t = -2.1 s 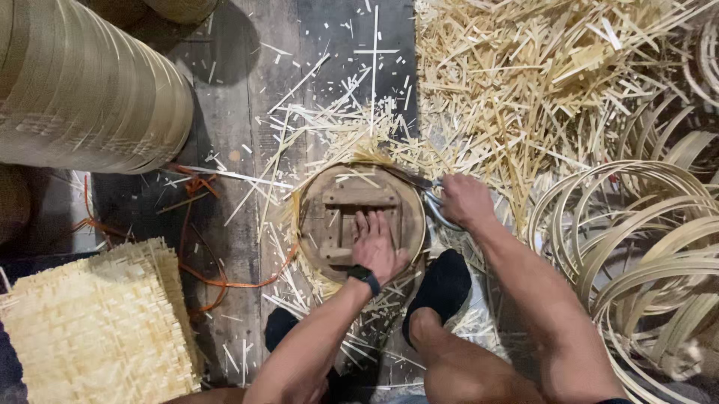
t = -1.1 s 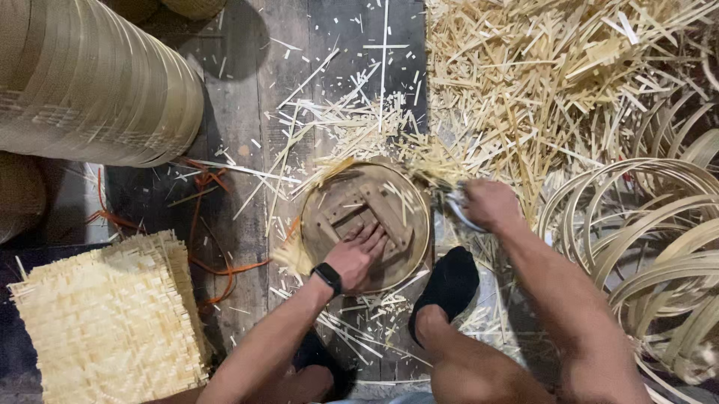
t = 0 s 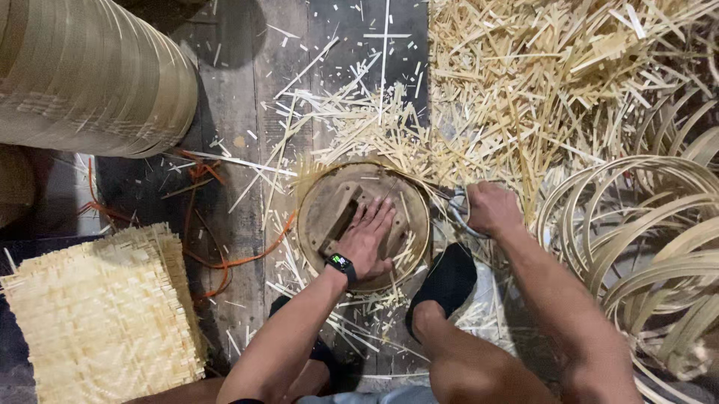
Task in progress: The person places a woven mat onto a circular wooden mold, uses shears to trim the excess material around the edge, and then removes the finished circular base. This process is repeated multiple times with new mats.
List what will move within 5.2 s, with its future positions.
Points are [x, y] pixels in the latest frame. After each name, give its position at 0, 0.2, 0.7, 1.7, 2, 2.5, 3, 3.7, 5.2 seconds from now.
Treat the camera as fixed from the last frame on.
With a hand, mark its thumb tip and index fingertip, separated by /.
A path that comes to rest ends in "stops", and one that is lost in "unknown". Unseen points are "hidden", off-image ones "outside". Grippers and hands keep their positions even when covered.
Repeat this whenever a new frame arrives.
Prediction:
metal shears: [454, 196] [434, 180] [442, 204] [443, 204] [436, 198] [431, 193] [435, 197] [449, 204] [498, 184]
round wooden mold: [363, 227] [363, 227] [360, 225] [361, 226] [366, 225] [367, 230] [368, 230] [361, 235] [376, 246]
round woven bamboo base: [363, 228] [363, 228] [360, 226] [361, 226] [366, 226] [367, 230] [368, 231] [361, 236] [377, 243]
left hand: [389, 265]/[391, 210] [387, 265]/[391, 211] [410, 228]/[365, 204] [408, 244]/[372, 210] [406, 254]/[377, 212] [400, 265]/[384, 220] [386, 278]/[386, 228] [361, 279]/[385, 240] [399, 194]/[402, 185]
right hand: [475, 209]/[473, 194] [440, 192]/[453, 184] [442, 215]/[459, 197] [442, 213]/[462, 207] [442, 207]/[463, 197] [444, 200]/[454, 197] [436, 202]/[456, 191] [450, 209]/[463, 206] [428, 232]/[436, 234]

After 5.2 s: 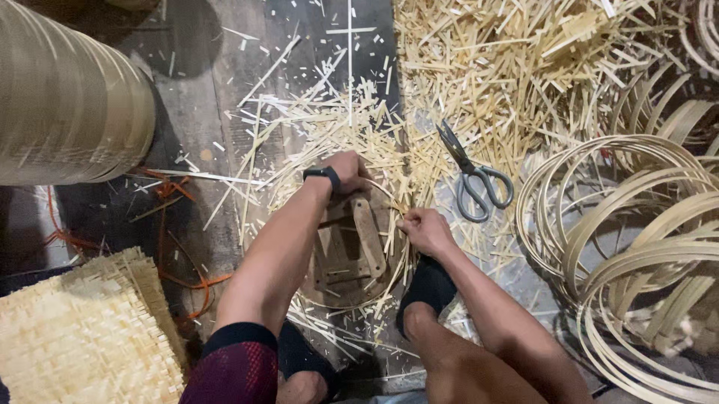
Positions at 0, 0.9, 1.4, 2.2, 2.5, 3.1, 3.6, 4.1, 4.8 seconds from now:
round wooden mold: [348, 245] [336, 235] [333, 232] [335, 208] [338, 207] [345, 208] [404, 223] [382, 185] [329, 190]
round woven bamboo base: [348, 241] [336, 235] [334, 231] [336, 208] [338, 207] [323, 181] [370, 169] [288, 167] [335, 190]
left hand: [365, 189]/[368, 179] [294, 196]/[284, 201] [277, 199]/[272, 200] [318, 269]/[313, 277] [325, 270]/[324, 277] [297, 241]/[281, 233] [342, 194]/[329, 169] [183, 144]/[204, 157] [402, 243]/[398, 214]
right hand: [399, 224]/[408, 225] [398, 235]/[403, 236] [396, 217]/[399, 216] [399, 231]/[403, 230] [399, 233]/[404, 233] [338, 201]/[342, 187] [453, 208]/[423, 195] [410, 206]/[392, 193] [415, 245]/[414, 243]

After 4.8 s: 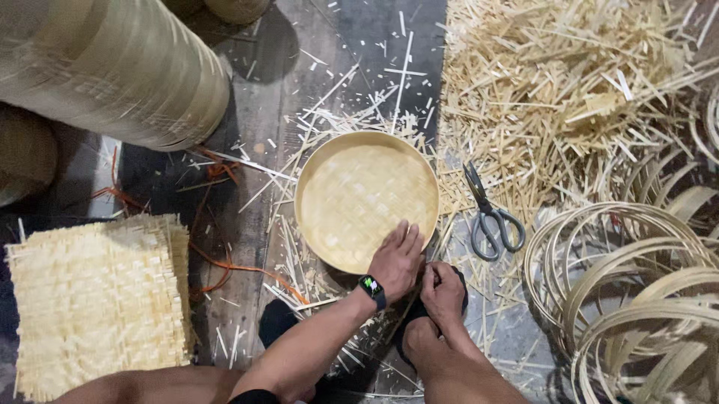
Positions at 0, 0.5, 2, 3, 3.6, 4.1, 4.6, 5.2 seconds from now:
round woven bamboo base: [367, 202] [270, 16] hidden hidden hidden hidden hidden hidden
square woven bamboo mat: [101, 309] [101, 309] [69, 309] [74, 210] [36, 275] [357, 212] [362, 204] [375, 220]
left hand: [418, 262]/[419, 235] [222, 124]/[236, 111] [199, 285]/[133, 273] outside [7, 331]/outside [350, 273]/[349, 261] [310, 215]/[305, 212] [369, 274]/[370, 270]
right hand: [429, 268]/[428, 266] [429, 261]/[431, 260] [433, 253]/[436, 249] [433, 256]/[430, 255] [429, 254]/[429, 253] [432, 223]/[433, 222] [408, 228]/[427, 206] [364, 251]/[363, 217]

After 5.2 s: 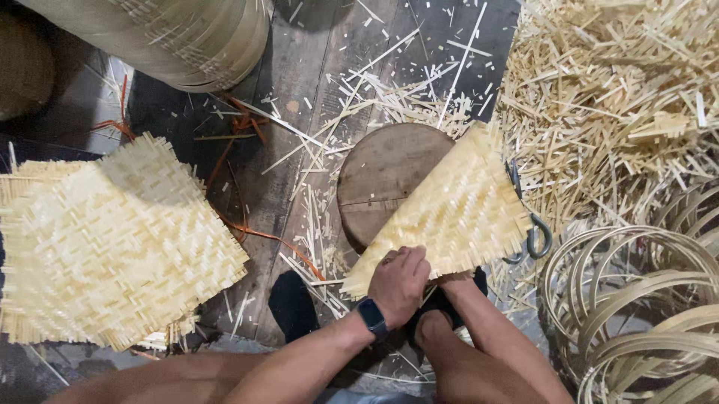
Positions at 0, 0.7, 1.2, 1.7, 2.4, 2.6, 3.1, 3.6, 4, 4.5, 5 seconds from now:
square woven bamboo mat: [449, 213] [417, 192] [428, 201] stops
thin bamboo hoop: hidden hidden outside outside [591, 317] [564, 338] [499, 321] [495, 242] [475, 214] [415, 188] [412, 186]
left hand: [416, 264]/[419, 260] [343, 187]/[324, 181] [347, 182]/[307, 154] [425, 180]/[407, 146] [451, 237]/[482, 235] [478, 214]/[486, 248] [440, 195]/[425, 229] [384, 139]/[379, 172] [364, 136]/[365, 165] [345, 171]/[341, 161] [346, 172]/[342, 163]
right hand: [404, 237]/[409, 201] [472, 238]/[494, 211] outside outside outside [671, 249]/[697, 263] [609, 238]/[623, 235] [682, 210]/[636, 247] [611, 196]/[588, 210] [481, 204]/[493, 185] [479, 207]/[486, 201]

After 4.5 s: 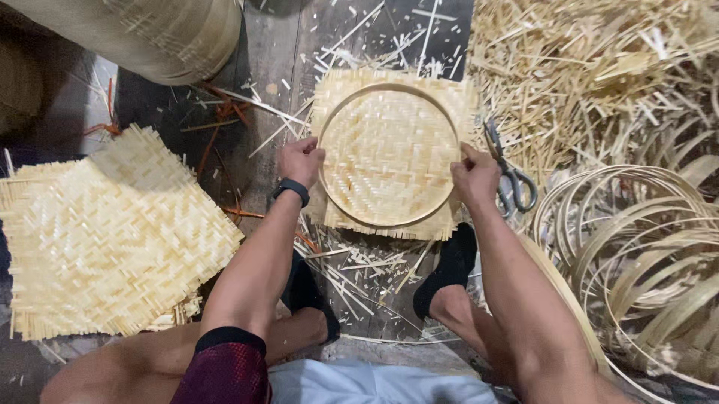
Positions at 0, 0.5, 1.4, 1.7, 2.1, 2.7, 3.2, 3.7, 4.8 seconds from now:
square woven bamboo mat: [391, 154] [391, 154] [391, 154] [391, 154] [412, 156] [408, 159] [399, 175] stops
thin bamboo hoop: [390, 155] [387, 153] [385, 165] [385, 167] [399, 175] [396, 177] [392, 187] stops
left hand: [320, 147]/[315, 138] [321, 148]/[316, 140] [324, 155]/[320, 150] [328, 156]/[320, 144] [407, 98]/[404, 90] [404, 95]/[401, 90] [401, 103]/[391, 113] [402, 98]/[383, 111] [392, 98]/[379, 101]
right hand: [456, 162]/[465, 141] [454, 165]/[461, 159] [458, 175]/[462, 172] [457, 176]/[470, 164] [369, 236]/[386, 182] [369, 231]/[377, 188] [421, 108]/[424, 123] [453, 121]/[441, 137] [428, 92]/[433, 95]

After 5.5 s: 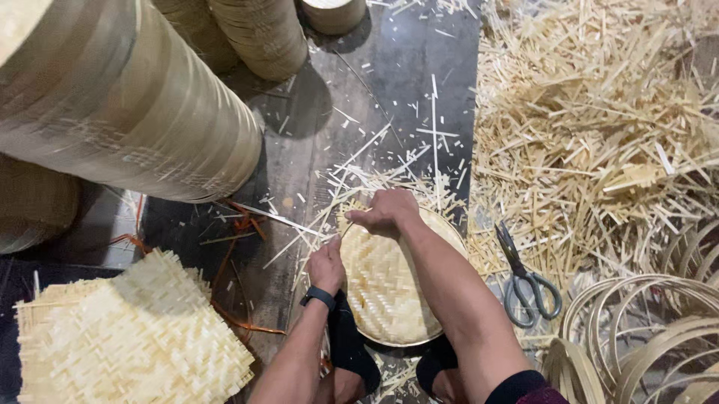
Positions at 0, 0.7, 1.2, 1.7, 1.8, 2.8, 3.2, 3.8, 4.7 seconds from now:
round wooden mold: hidden hidden hidden hidden hidden hidden hidden [428, 279] [443, 280]
square woven bamboo mat: [399, 275] [393, 275] [395, 267] [381, 236] [381, 236] [368, 250] [396, 243] [420, 275] [434, 279]
thin bamboo hoop: [402, 276] [397, 276] [395, 269] [380, 237] [380, 237] [368, 251] [395, 245] [420, 278] [434, 280]
left hand: [336, 238]/[334, 249] [332, 246]/[331, 256] [331, 247]/[326, 257] [317, 262]/[306, 258] [316, 263]/[306, 258] [309, 236]/[309, 247] [319, 235]/[334, 224] [379, 259]/[360, 252] [426, 301]/[407, 265]
right hand: [346, 218]/[379, 228] [342, 224]/[371, 213] [360, 338]/[355, 306] [573, 360]/[578, 335] [605, 372]/[604, 349] [476, 291]/[475, 291] [504, 256]/[476, 247] [481, 272]/[494, 254] [451, 282]/[457, 245]

